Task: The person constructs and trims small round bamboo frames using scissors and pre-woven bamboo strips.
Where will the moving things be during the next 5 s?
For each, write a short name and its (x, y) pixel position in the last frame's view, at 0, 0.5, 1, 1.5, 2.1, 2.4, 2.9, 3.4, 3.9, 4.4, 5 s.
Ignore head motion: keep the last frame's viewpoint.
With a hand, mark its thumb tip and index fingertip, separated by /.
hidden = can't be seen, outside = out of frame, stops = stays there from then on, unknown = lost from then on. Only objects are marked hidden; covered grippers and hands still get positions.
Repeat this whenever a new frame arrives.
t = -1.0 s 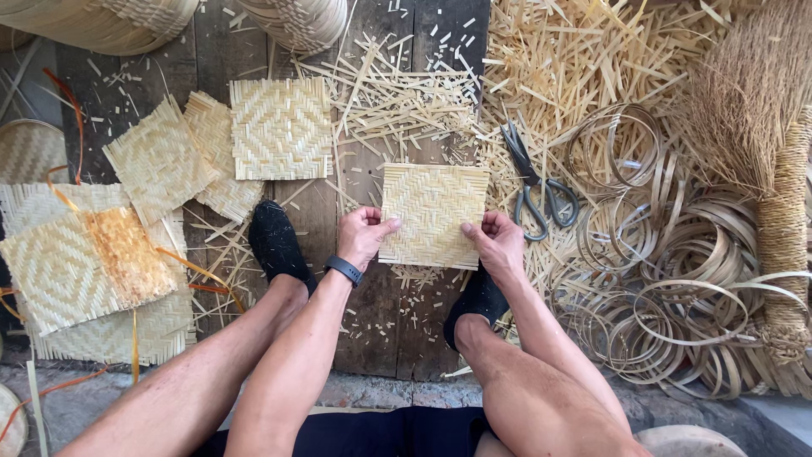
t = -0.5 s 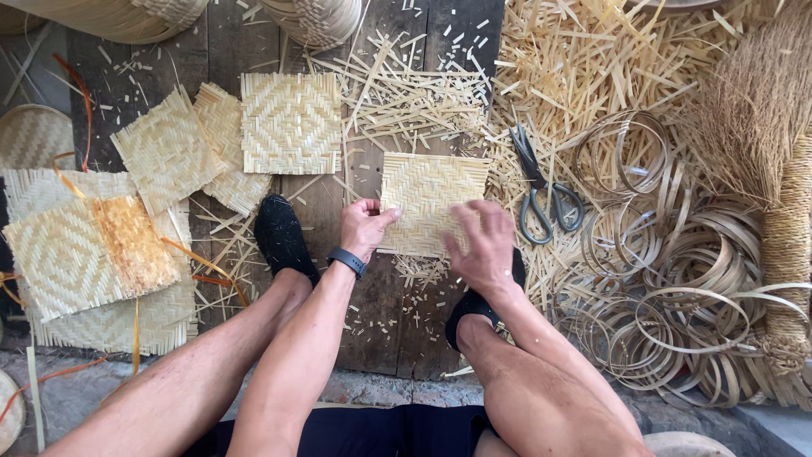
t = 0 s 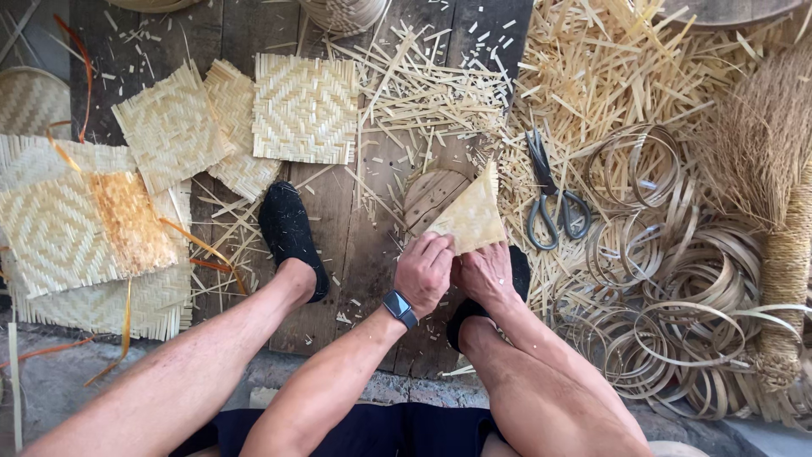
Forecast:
square woven bamboo mat: (472, 216) (441, 202) (439, 195) (440, 193) (450, 208) stops
thin bamboo ring: hidden hidden hidden (655, 228) (753, 258) (689, 273) (629, 295) (571, 390) (502, 354) (448, 221) (446, 258)
left hand: (450, 257)/(451, 252) (407, 210)/(397, 203) (410, 201)/(394, 185) (411, 197)/(392, 179) (419, 192)/(382, 149) (520, 231)/(512, 216) (575, 322)/(592, 303) (538, 236)/(513, 316) (429, 208)/(445, 275) (367, 176)/(400, 186) (416, 197)/(420, 219)
right hand: (451, 253)/(451, 225) (443, 248)/(446, 212) (612, 253)/(619, 246) (609, 267)/(610, 260) (785, 322)/(774, 311) (734, 332)/(717, 331) (651, 341)/(730, 320) (552, 348)/(545, 327) (483, 286)/(457, 272) (544, 208)/(510, 224) (504, 207)/(499, 243)

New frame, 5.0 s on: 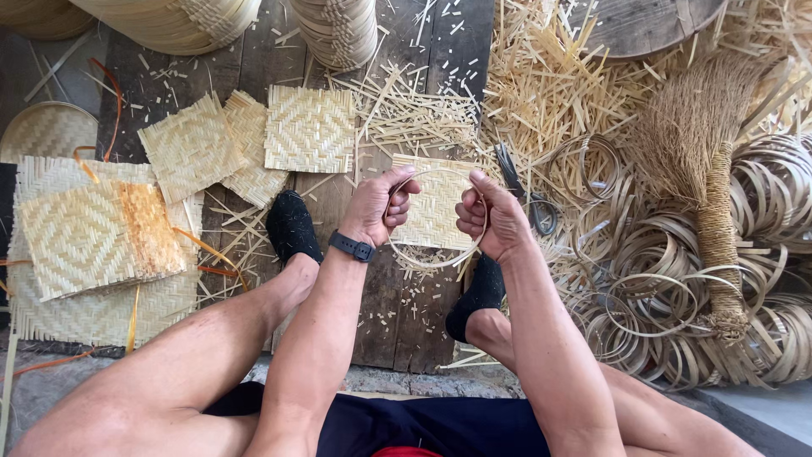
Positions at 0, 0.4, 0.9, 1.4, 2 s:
thin bamboo ring: (435, 218) (433, 203) (428, 196) (429, 202) (427, 204)
left hand: (408, 167)/(412, 188) (390, 160)/(392, 184) (390, 176)/(394, 180) (399, 195)/(393, 191) (396, 194)/(390, 192)
right hand: (477, 173)/(476, 202) (487, 174)/(476, 197) (464, 194)/(468, 191) (464, 197)/(468, 189) (459, 200)/(466, 195)

